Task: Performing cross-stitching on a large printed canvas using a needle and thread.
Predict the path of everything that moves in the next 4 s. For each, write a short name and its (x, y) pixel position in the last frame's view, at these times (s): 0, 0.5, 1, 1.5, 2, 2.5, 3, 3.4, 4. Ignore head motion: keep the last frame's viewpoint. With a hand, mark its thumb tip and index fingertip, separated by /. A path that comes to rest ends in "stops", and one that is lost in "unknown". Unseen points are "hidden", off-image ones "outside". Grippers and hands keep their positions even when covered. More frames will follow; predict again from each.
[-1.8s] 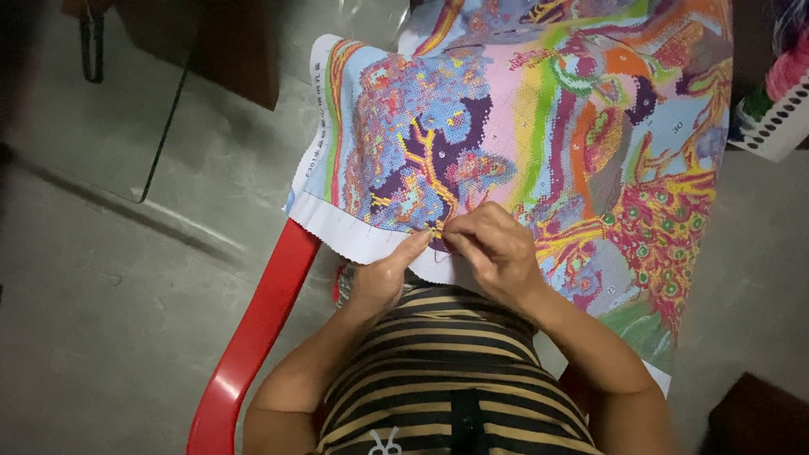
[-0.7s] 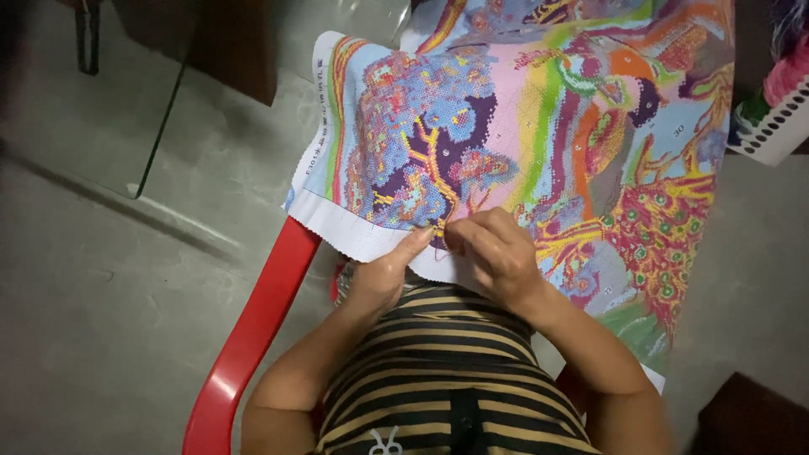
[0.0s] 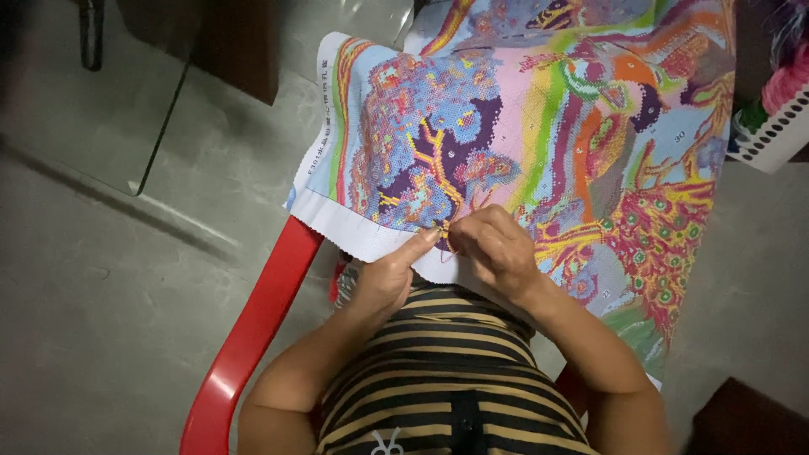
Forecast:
needle with pink thread: (447, 231) (441, 235) (430, 234) (752, 320) (457, 214) (445, 235) (440, 236) (451, 237) (450, 233)
left hand: (434, 242)/(428, 207) (431, 244)/(441, 224) (419, 235)/(419, 229) (441, 238)/(432, 229) (423, 240)/(415, 207) (417, 239)/(410, 209) (412, 251)/(410, 226) (445, 246)/(439, 226) (429, 244)/(441, 232)
right hand: (462, 236)/(451, 234) (456, 242)/(445, 238) (447, 253)/(436, 247) outside/(751, 420) (471, 253)/(465, 211) (451, 258)/(441, 240) (439, 251)/(434, 247) (463, 249)/(455, 240) (464, 240)/(453, 233)

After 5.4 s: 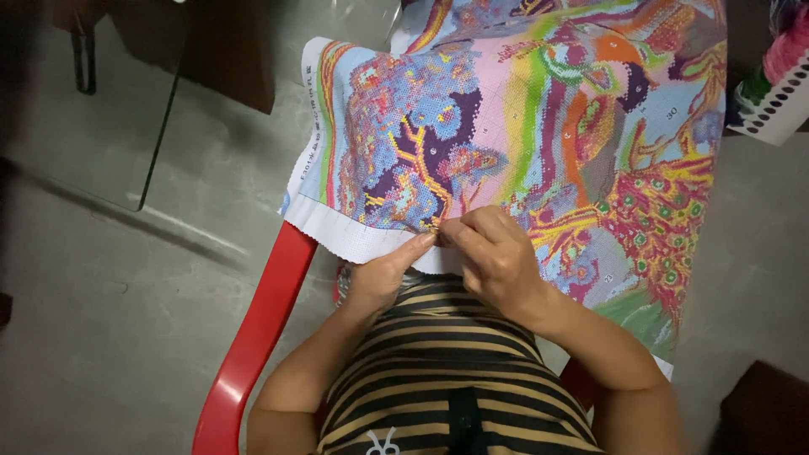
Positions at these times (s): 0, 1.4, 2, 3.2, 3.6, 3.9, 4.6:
colorful printed cross-stitch canvas: (538, 149) (538, 144) (537, 143) (542, 148) (538, 154) (544, 148) (553, 198)
needle with pink thread: (440, 229) (439, 226) (440, 226) (417, 235) (603, 156) (743, 95) (544, 297)
left hand: (430, 231)/(435, 211) (422, 230)/(409, 195) (427, 228)/(423, 194) (416, 247)/(414, 257) (416, 236)/(409, 214) (418, 236)/(403, 204) (221, 197)/(298, 136)
right hand: (463, 235)/(443, 234) (445, 229)/(440, 230) (445, 225)/(440, 225) (421, 229)/(421, 229) (679, 92)/(676, 89) outside (509, 320)/(483, 288)

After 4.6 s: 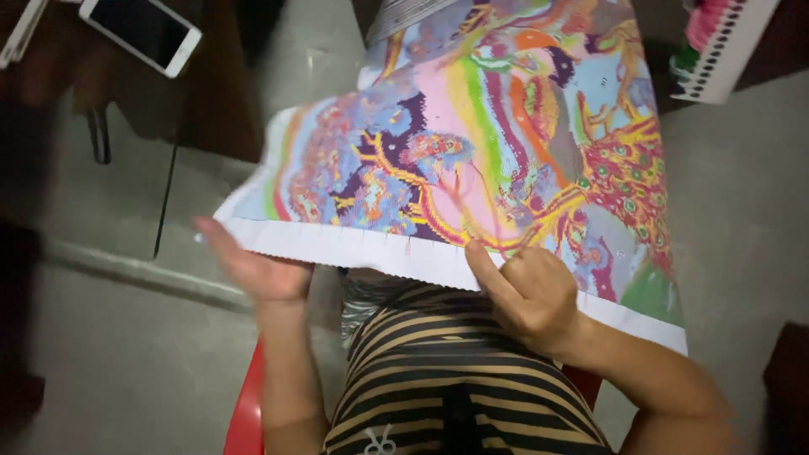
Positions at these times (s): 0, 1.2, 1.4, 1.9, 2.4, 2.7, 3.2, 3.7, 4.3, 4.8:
colorful printed cross-stitch canvas: (499, 149) (505, 144) (517, 134) (597, 163) (574, 166) (530, 97) (486, 38) (485, 37) (445, 47) (466, 32)
needle with pink thread: (521, 244) (746, 115) (715, 90) (715, 90) (715, 90) (715, 90) (715, 90) (696, 126) (677, 163) (610, 105)
left hand: (205, 212)/(270, 156) (397, 298)/(405, 269) (441, 283)/(450, 277) (486, 216)/(461, 201) (573, 145)/(555, 110) (497, 83)/(499, 6) (527, 122)/(538, 66) (526, 159)/(569, 88) (545, 149)/(584, 128) (552, 126)/(571, 123)
right hand: (496, 277)/(463, 252) (755, 149)/(752, 157) (711, 217)/(720, 213) (614, 277)/(616, 282) (587, 296)/(609, 273) (576, 262)/(584, 245) (607, 163)/(611, 166) (722, 328)/(711, 316) (645, 244)/(649, 229) (580, 168)/(585, 179)

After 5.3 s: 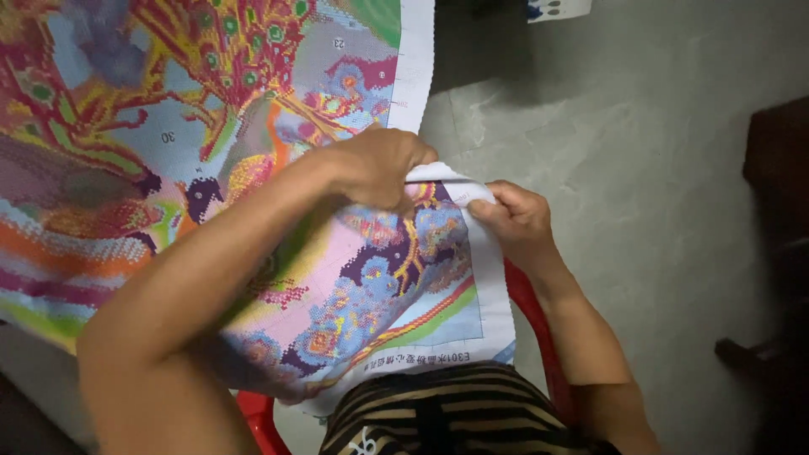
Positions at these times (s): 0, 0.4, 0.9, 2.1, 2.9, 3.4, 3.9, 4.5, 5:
colorful printed cross-stitch canvas: (234, 177) (221, 178) (208, 169) (203, 174) (200, 173) stops
needle with pink thread: (447, 220) (453, 180) (447, 177) (428, 206) (437, 204) (434, 197) (431, 197) (428, 198) (421, 196)
left hand: (416, 211)/(435, 185) (425, 182)/(432, 170) (413, 186)/(441, 147) (408, 191)/(437, 149) (410, 194)/(440, 147) (411, 195)/(441, 149) (409, 196)/(439, 152) (410, 194)/(441, 149) (407, 191)/(433, 152)
right hand: (469, 204)/(470, 203) (465, 179)/(463, 179) (458, 177)/(458, 183) (428, 212)/(431, 218) (449, 205)/(443, 206) (447, 207)/(438, 203) (446, 209)/(434, 202) (436, 213)/(424, 205) (425, 208)/(419, 203)

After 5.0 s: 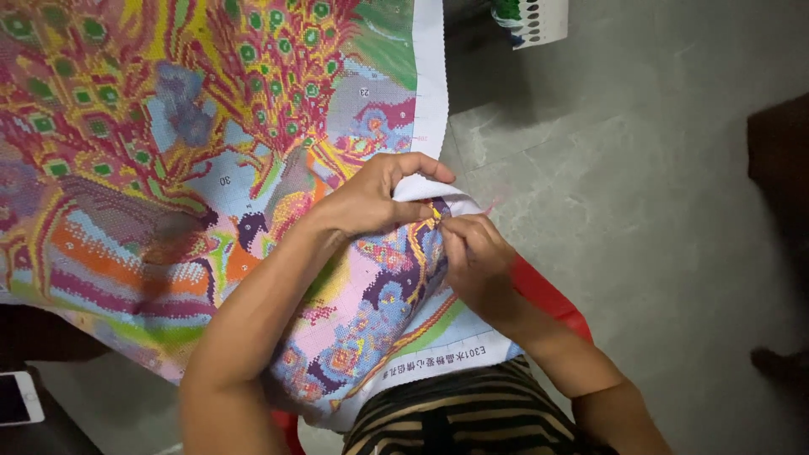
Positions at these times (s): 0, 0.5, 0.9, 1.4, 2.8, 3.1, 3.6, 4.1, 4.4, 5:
needle with pink thread: (440, 221) (439, 217) (441, 217) (424, 205) (549, 82) (442, 233) (441, 228) (626, 139) (536, 180) (428, 230)
right hand: (445, 227)/(440, 223) (442, 226)/(439, 224) (447, 220)/(448, 218) (422, 210)/(422, 204) (674, 46)/(663, 37) (452, 238)/(445, 230) (447, 234)/(444, 229) (663, 171)/(630, 170) (711, 74)/(689, 65) (440, 257)/(432, 259)

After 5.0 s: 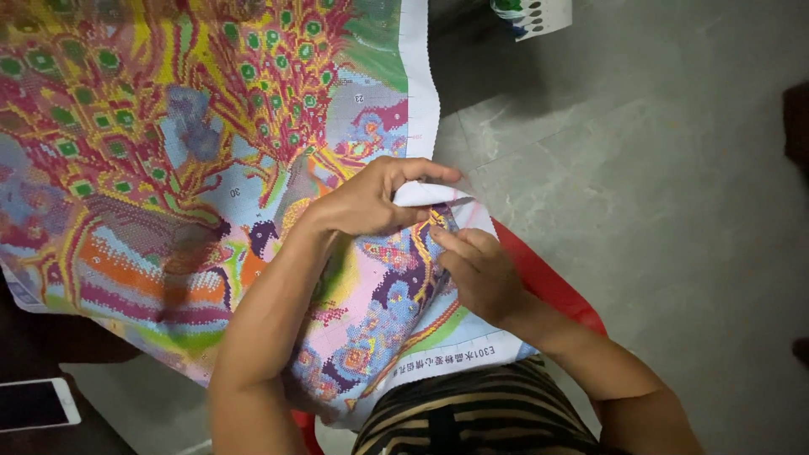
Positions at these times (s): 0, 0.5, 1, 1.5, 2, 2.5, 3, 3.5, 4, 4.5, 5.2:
right hand: (445, 254)/(438, 256) (443, 257)/(438, 256) (450, 246)/(448, 243) (446, 236)/(443, 231) (446, 234)/(442, 231) (447, 231)/(443, 232) (448, 229)/(442, 230) (445, 229)/(441, 231) (441, 231)/(438, 231) stops

